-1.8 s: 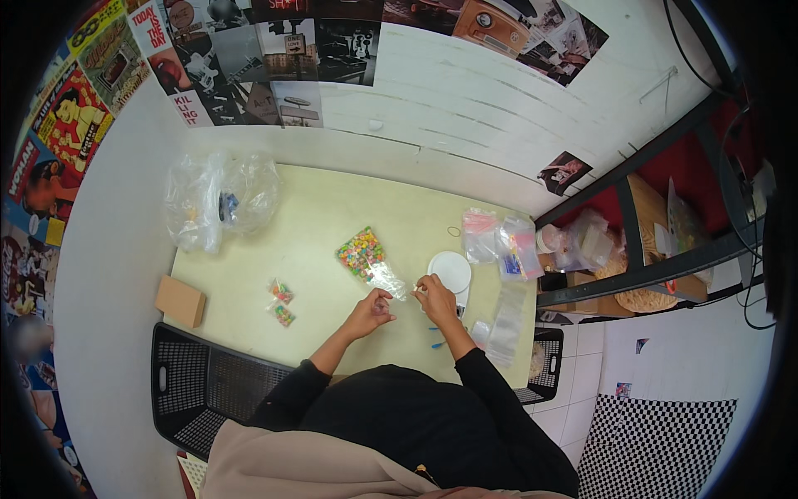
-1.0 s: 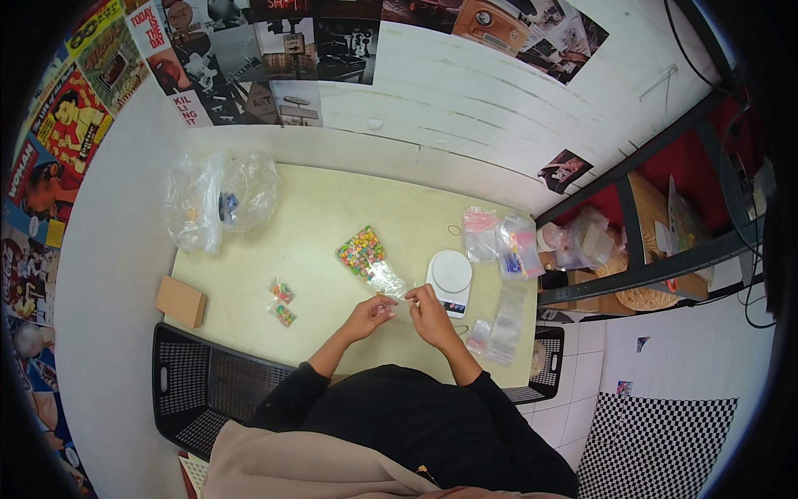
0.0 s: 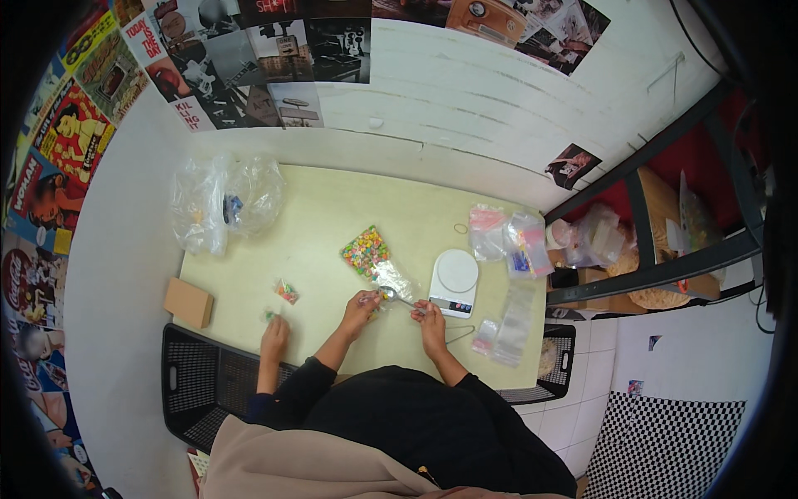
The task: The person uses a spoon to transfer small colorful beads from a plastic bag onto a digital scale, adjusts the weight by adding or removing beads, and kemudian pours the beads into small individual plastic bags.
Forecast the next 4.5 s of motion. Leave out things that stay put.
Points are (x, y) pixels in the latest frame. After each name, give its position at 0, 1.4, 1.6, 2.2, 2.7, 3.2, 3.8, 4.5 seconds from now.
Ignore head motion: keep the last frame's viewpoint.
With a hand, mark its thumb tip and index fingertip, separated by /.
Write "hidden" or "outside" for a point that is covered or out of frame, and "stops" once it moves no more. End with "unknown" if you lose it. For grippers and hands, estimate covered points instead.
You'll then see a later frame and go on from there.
metal spoon: (401, 299) (440, 293) hidden hidden hidden hidden (471, 348) hidden
small zip bag for beads: (377, 303) (390, 297) (400, 302) (422, 330) (407, 318) (311, 305) stops
small zip bag for beads: hidden hidden hidden hidden hidden (483, 336) (456, 310) (418, 311)
left hand: (379, 300)/(379, 296) (403, 308)/(404, 278) (406, 316)/(417, 283) (403, 305)/(407, 291) (388, 312)/(388, 309) (292, 298)/(289, 292) (419, 309)/(420, 304) (417, 306)/(414, 309)
right hand: (430, 303)/(418, 302) (456, 288)/(449, 283) (422, 297)/(422, 292) (426, 312)/(429, 310) (426, 315)/(428, 313) (480, 343)/(484, 339) (466, 307)/(463, 308) (416, 314)/(422, 309)

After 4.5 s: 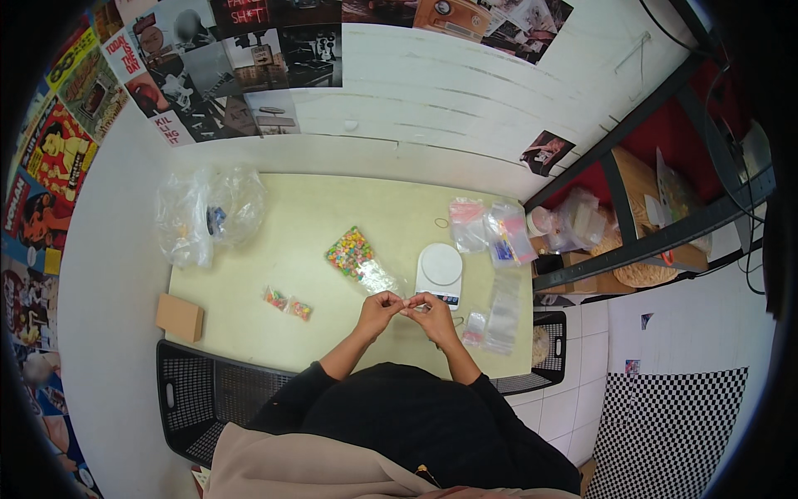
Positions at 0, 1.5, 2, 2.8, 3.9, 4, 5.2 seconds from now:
metal spoon: hidden hidden hidden (390, 288) (377, 278) (380, 273) (387, 290)
small zip bag for beads: (407, 307) (398, 312) (395, 316) (340, 291) (339, 279) (336, 283) (348, 290)
left hand: (405, 302)/(402, 305) (404, 321)/(404, 305) (405, 328)/(402, 313) (352, 293)/(344, 285) (347, 279)/(341, 275) (347, 281)/(347, 282) (357, 289)/(355, 285)
right hand: (405, 310)/(410, 305) (409, 317)/(406, 307) (401, 321)/(403, 317) (402, 311)/(398, 300) (391, 295)/(385, 284) (397, 295)/(392, 282) (411, 290)/(400, 289)

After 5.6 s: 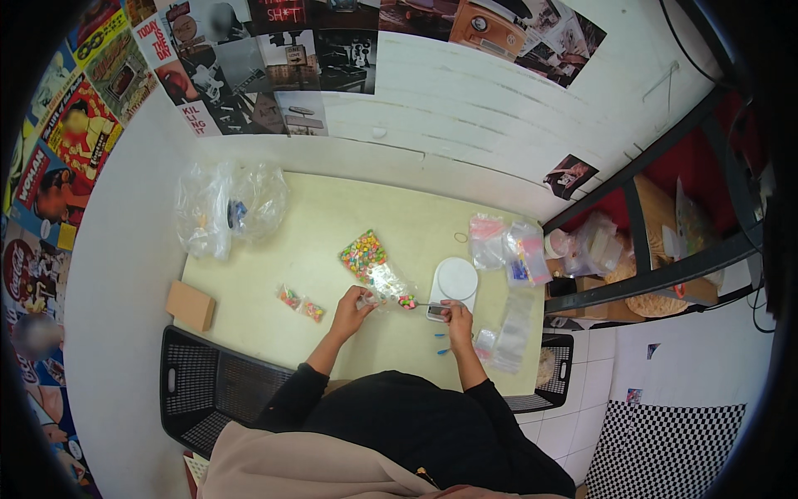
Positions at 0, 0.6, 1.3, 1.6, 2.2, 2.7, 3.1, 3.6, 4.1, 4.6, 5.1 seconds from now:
metal spoon: (423, 304) (420, 283) (405, 285) (404, 286) (419, 286) (418, 291) (418, 295) (417, 299) (399, 302) (414, 308) (425, 299)
small zip bag for beads: (367, 301) (385, 292) (388, 288) (390, 289) (402, 295) (405, 300) (401, 308) (368, 314) (373, 313) (371, 310) (387, 303)
left hand: (377, 305)/(368, 296) (396, 296)/(391, 282) (397, 291)/(392, 280) (400, 291)/(397, 280) (412, 300)/(411, 282) (407, 308)/(409, 289) (407, 313)/(402, 297) (374, 314)/(371, 308) (377, 304)/(376, 302) (381, 313)/(375, 307) (393, 308)/(389, 296)
right hand: (453, 301)/(442, 302) (445, 273)/(437, 276) (414, 292)/(412, 285) (419, 294)/(415, 286) (424, 284)/(424, 285) (419, 298)/(425, 298) (425, 299)/(423, 299) (430, 314)/(424, 309) (426, 310)/(416, 308) (448, 309)/(436, 310) (458, 294)/(447, 299)

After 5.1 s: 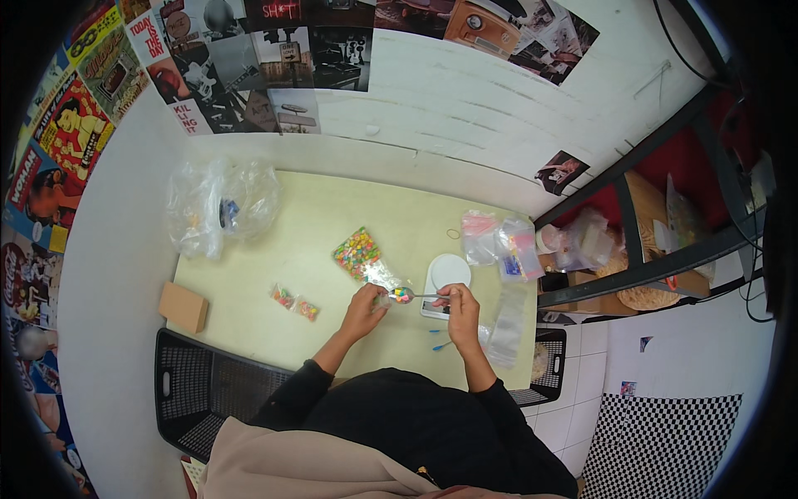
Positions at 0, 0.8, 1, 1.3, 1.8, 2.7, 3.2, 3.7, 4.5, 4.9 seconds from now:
metal spoon: (420, 296) (407, 294) (397, 284) (386, 293) (411, 302) (413, 290) (440, 309) (463, 325) hidden hidden
small zip bag for beads: (382, 301) (346, 297) (351, 294) (356, 292) (354, 300) (378, 297) (391, 310) (407, 314) (356, 305) (316, 303)
left hand: (388, 305)/(384, 293) (356, 298)/(353, 288) (361, 295)/(357, 287) (364, 293)/(361, 285) (364, 304)/(361, 293) (384, 304)/(386, 289) (385, 317)/(406, 297) (399, 315)/(406, 294) (346, 300)/(345, 298) (302, 300)/(301, 298)
right hand: (454, 290)/(443, 295) (426, 301)/(420, 300) (413, 302)/(408, 297) (409, 299)/(399, 297) (445, 299)/(433, 302) (435, 294)/(431, 295) (409, 310)/(407, 299) (413, 315)/(414, 311) (455, 324)/(458, 323) (473, 350)/(477, 343)

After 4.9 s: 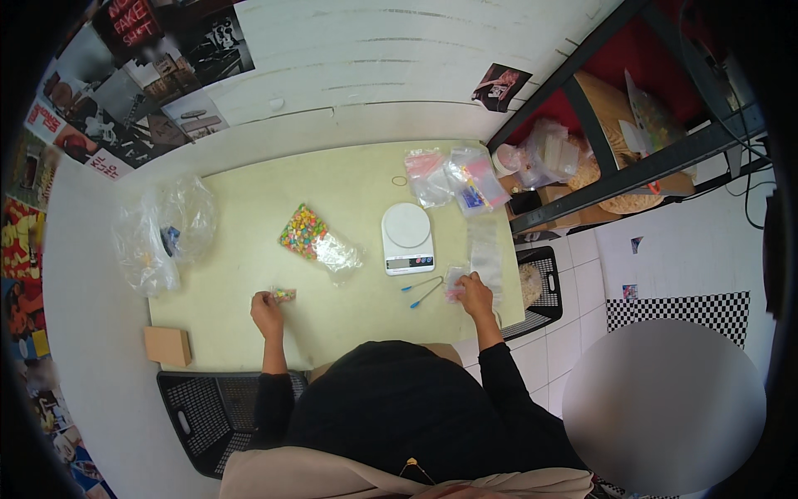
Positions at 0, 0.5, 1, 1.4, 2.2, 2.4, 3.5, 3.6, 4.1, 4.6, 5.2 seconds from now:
metal spoon: hidden hidden (442, 311) (430, 309) hidden hidden hidden (419, 311) (401, 304) (358, 263) (344, 255)
small zip bag for beads: (456, 282) (460, 279) (411, 274) (387, 276) (384, 282) (382, 278) (347, 274) (347, 270) (349, 272) (299, 273) (292, 247)
left hand: (270, 296)/(268, 294) (301, 280)/(297, 270) (410, 281)/(407, 276) (384, 276)/(386, 276) (380, 281)/(375, 277) (385, 289)/(380, 262) (354, 276)/(353, 262) (352, 273)/(353, 257) (357, 274)/(355, 258) (306, 270)/(300, 261) (303, 249)/(298, 240)
right hand: (456, 295)/(458, 286) (467, 273)/(471, 273) (413, 270)/(414, 271) (388, 273)/(393, 269) (389, 278)/(393, 272) (390, 275)/(391, 270) (378, 284)/(382, 278) (371, 284)/(373, 281) (382, 273)/(379, 281) (371, 281)/(369, 278) (355, 274)/(345, 258)

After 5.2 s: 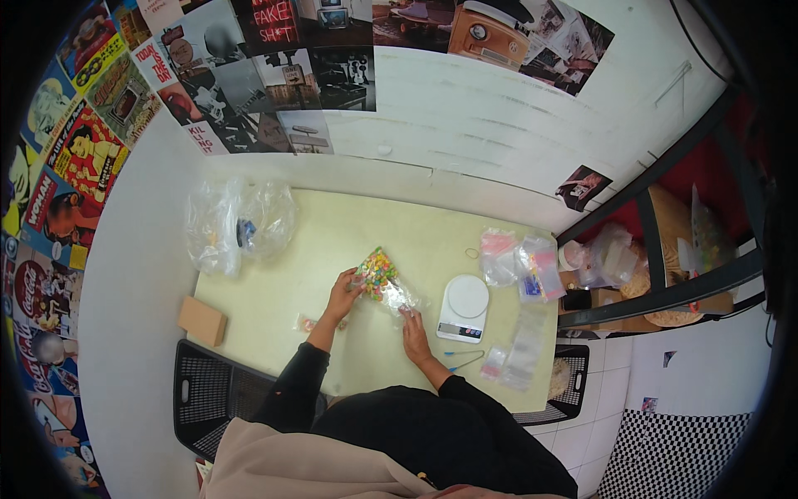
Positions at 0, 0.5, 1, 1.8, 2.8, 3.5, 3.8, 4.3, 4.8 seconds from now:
metal spoon: (401, 304) (403, 305) (401, 313) (416, 320) (442, 310) (420, 311) (421, 312) (421, 312) (442, 324)
small zip bag for beads: (355, 282) (359, 285) (376, 313) (378, 317) (407, 314) (411, 309) (413, 309) (416, 309) (371, 315)
left hand: (365, 287)/(363, 277) (367, 290)/(366, 279) (383, 313)/(377, 305) (384, 317)/(383, 311) (413, 320)/(415, 303) (420, 312)/(416, 297) (420, 311)/(417, 299) (421, 312)/(420, 297) (379, 315)/(373, 305)
right hand: (406, 325)/(401, 308) (414, 323)/(408, 310) (415, 328)/(410, 319) (440, 323)/(429, 321) (469, 300)/(460, 305) (428, 321)/(426, 315) (430, 323)/(427, 316) (429, 321)/(428, 318) (460, 325)/(458, 326)

